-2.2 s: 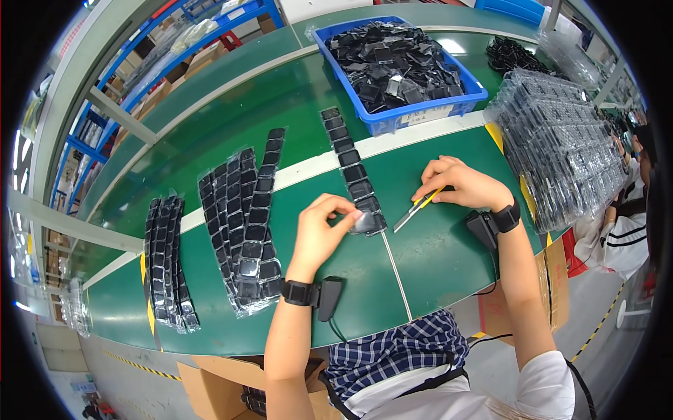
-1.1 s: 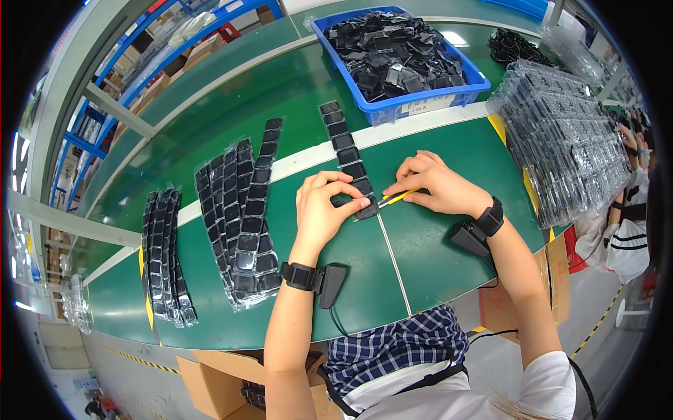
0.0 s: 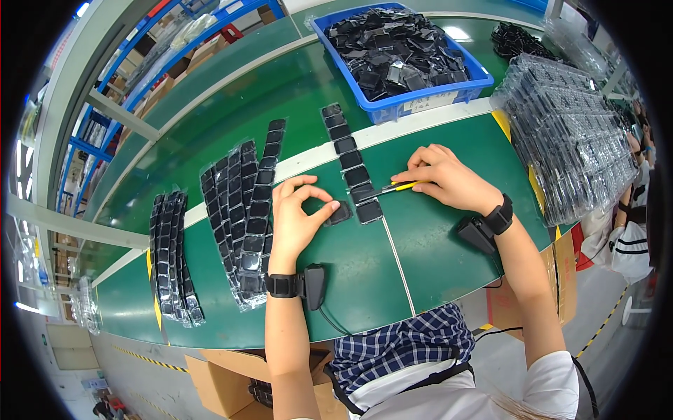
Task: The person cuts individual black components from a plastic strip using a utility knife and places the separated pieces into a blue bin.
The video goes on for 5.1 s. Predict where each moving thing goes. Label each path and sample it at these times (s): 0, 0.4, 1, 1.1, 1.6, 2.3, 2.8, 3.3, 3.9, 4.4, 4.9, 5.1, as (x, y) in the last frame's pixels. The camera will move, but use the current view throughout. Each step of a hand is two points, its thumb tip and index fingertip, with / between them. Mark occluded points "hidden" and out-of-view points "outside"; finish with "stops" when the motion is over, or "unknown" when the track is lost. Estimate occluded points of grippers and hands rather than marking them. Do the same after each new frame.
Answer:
yellow utility knife: (393, 188) (396, 196) (399, 196) (398, 197) (388, 204) (393, 184) (400, 197) (395, 201) (401, 200) (412, 193) (397, 190) (400, 194)
plastic strip of black components: (351, 161) (351, 157) (350, 162) (349, 163) (354, 163) (353, 164) (351, 170) (353, 168) (357, 170) (358, 173) (358, 172) (357, 164)
left hand: (337, 207)/(329, 196) (367, 223)/(369, 205) (362, 201)/(356, 195) (363, 202)/(356, 196) (364, 203)/(356, 198) (342, 211)/(339, 195) (364, 202)/(360, 195) (366, 204)/(358, 197) (367, 205)/(360, 200) (358, 200)/(350, 197) (364, 228)/(367, 206) (366, 215)/(366, 199)
right hand: (417, 190)/(397, 181) (414, 198)/(394, 192) (414, 200)/(393, 195) (413, 200)/(393, 195) (403, 204)/(383, 202) (413, 189)/(392, 176) (414, 201)/(394, 195) (409, 205)/(389, 199) (414, 203)/(395, 197) (426, 199)/(409, 195) (411, 195)/(394, 185) (412, 199)/(394, 192)

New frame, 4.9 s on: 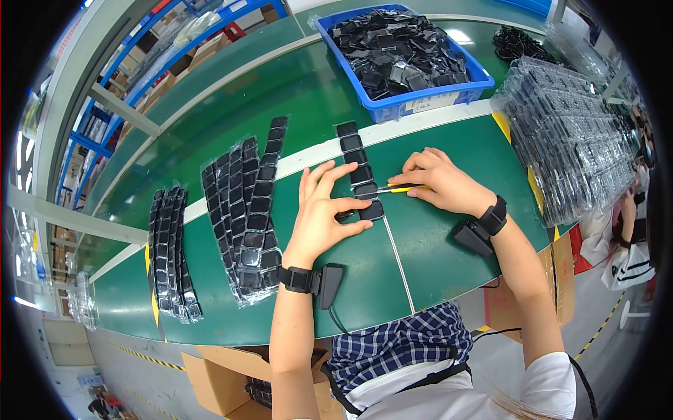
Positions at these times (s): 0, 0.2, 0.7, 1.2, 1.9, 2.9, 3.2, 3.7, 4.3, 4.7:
yellow utility knife: (397, 189) (400, 193) (396, 195) (405, 195) (406, 198) (422, 176) (424, 172) (410, 203) (404, 206) (413, 193)
plastic strip of black components: (359, 170) (358, 163) (358, 171) (357, 175) (364, 173) (357, 178) (361, 185) stops
left hand: (364, 226)/(367, 204) (366, 213)/(366, 198) (364, 197)/(357, 194) (364, 198)/(357, 195) (364, 198)/(357, 193) (361, 189)/(354, 187) (371, 207)/(364, 205) (372, 223)/(369, 214) stops
right hand: (411, 195)/(394, 184) (412, 198)/(395, 191) (409, 198)/(390, 193) (419, 196)/(400, 192) (419, 199)/(400, 196) (440, 180)/(423, 169) (439, 181)/(423, 167) (422, 210)/(407, 201) (418, 212)/(401, 205) (432, 192)/(417, 184)

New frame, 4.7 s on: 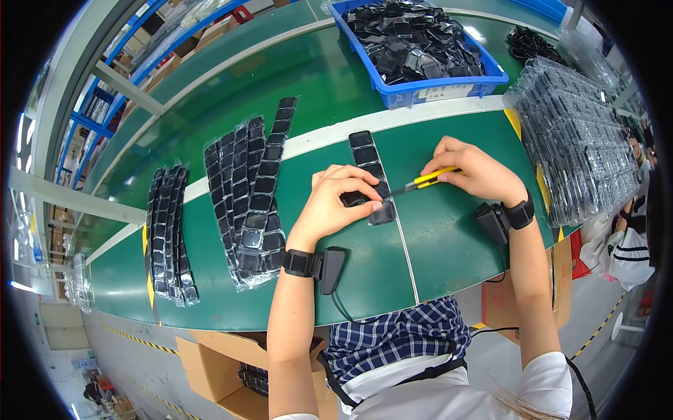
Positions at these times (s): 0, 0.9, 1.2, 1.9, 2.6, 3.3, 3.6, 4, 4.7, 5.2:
yellow utility knife: (423, 182) (415, 190) (415, 199) (403, 204) (414, 182) (411, 190) (405, 190) (408, 187) (409, 171) (414, 184)
left hand: (376, 209)/(374, 201) (377, 212)/(375, 203) (379, 210)/(376, 203) (381, 210)/(377, 202) (338, 192)/(334, 180) (369, 193)/(370, 185) (372, 191)/(367, 184) (371, 191)/(366, 183) (363, 208)/(363, 183) (369, 192)/(367, 185)
right hand: (441, 182)/(427, 173) (429, 195)/(414, 184) (425, 210)/(406, 197) (415, 208)/(398, 200) (432, 190)/(413, 175) (426, 198)/(406, 186) (418, 193)/(402, 187) (421, 183)/(407, 181) (425, 179)/(407, 165) (426, 190)/(407, 183)

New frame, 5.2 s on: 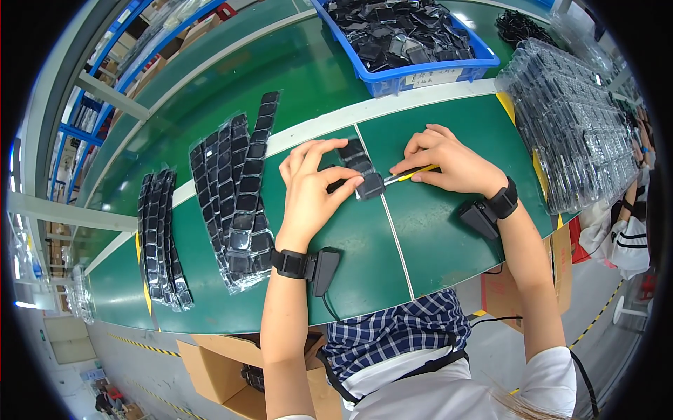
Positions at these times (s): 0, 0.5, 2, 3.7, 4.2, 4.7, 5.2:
plastic strip of black components: (361, 168) (365, 171) (364, 171) (366, 180) (365, 179) (370, 180) (371, 189)
left hand: (358, 185)/(355, 178) (361, 187)/(355, 181) (353, 205)/(352, 178) (325, 170)/(320, 167) (359, 207)/(359, 183) (360, 184)/(357, 178) (362, 188)/(358, 182)
right hand: (418, 180)/(398, 173) (415, 184)/(394, 178) (416, 173)/(396, 159) (423, 170)/(403, 164) (414, 172)/(396, 161) (415, 182)/(396, 173) (417, 182)/(398, 176)

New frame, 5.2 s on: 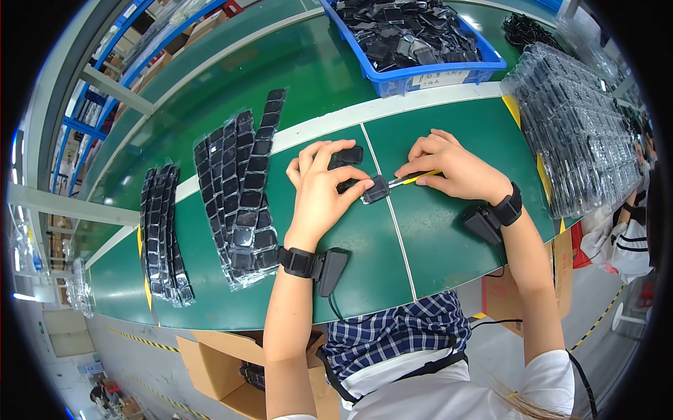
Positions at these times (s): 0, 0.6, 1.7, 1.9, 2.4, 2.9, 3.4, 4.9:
yellow utility knife: (409, 178) (400, 184) (425, 174) hidden hidden hidden (423, 171) (416, 174)
bunch of small black square components: (346, 171) (346, 171) (346, 171) (343, 166) (352, 163) (353, 162) (343, 163) (317, 67)
left hand: (367, 188)/(362, 182) (368, 191)/(365, 184) (371, 208)/(367, 187) (349, 182)/(335, 163) (364, 187)/(364, 143) (359, 176)/(359, 157) (354, 170)/(351, 151) (287, 58)/(300, 56)
right hand: (421, 184)/(402, 177) (416, 187)/(395, 182) (441, 173)/(424, 170) unknown

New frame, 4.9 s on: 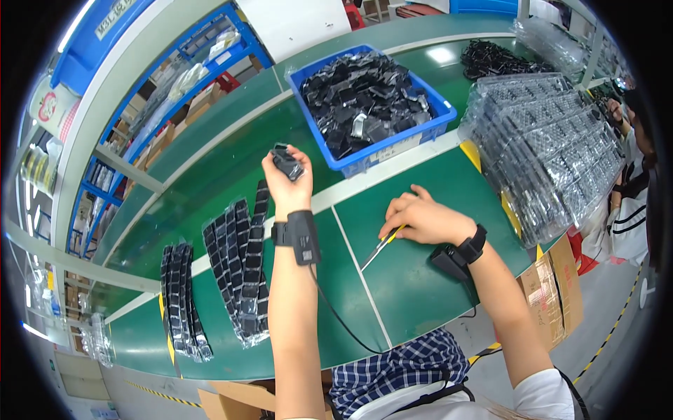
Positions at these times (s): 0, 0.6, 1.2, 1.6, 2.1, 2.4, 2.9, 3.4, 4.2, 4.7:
yellow utility knife: (387, 239) (381, 244) (386, 232) (384, 218) (372, 229) (370, 248) (363, 249) (369, 241) (371, 230) (367, 241)
plastic strip of black components: (253, 252) (259, 251) (265, 249) (313, 217) stops
left hand: (266, 152)/(277, 147) (269, 85)/(288, 89) (273, 278)/(265, 254) (317, 269)/(312, 245) (346, 277)/(346, 265) (336, 256)/(336, 248) (338, 253)/(335, 248) (337, 254)/(333, 249) (317, 256)/(310, 242) (339, 269)/(338, 259)
right hand: (399, 240)/(385, 238) (395, 245)/(380, 244) (400, 233)/(385, 230) (398, 223)/(382, 214) (390, 231)/(372, 223) (382, 251)/(365, 247) (376, 250)/(360, 247) (381, 236)/(367, 238) (392, 227)/(376, 223) (384, 240)/(365, 234)

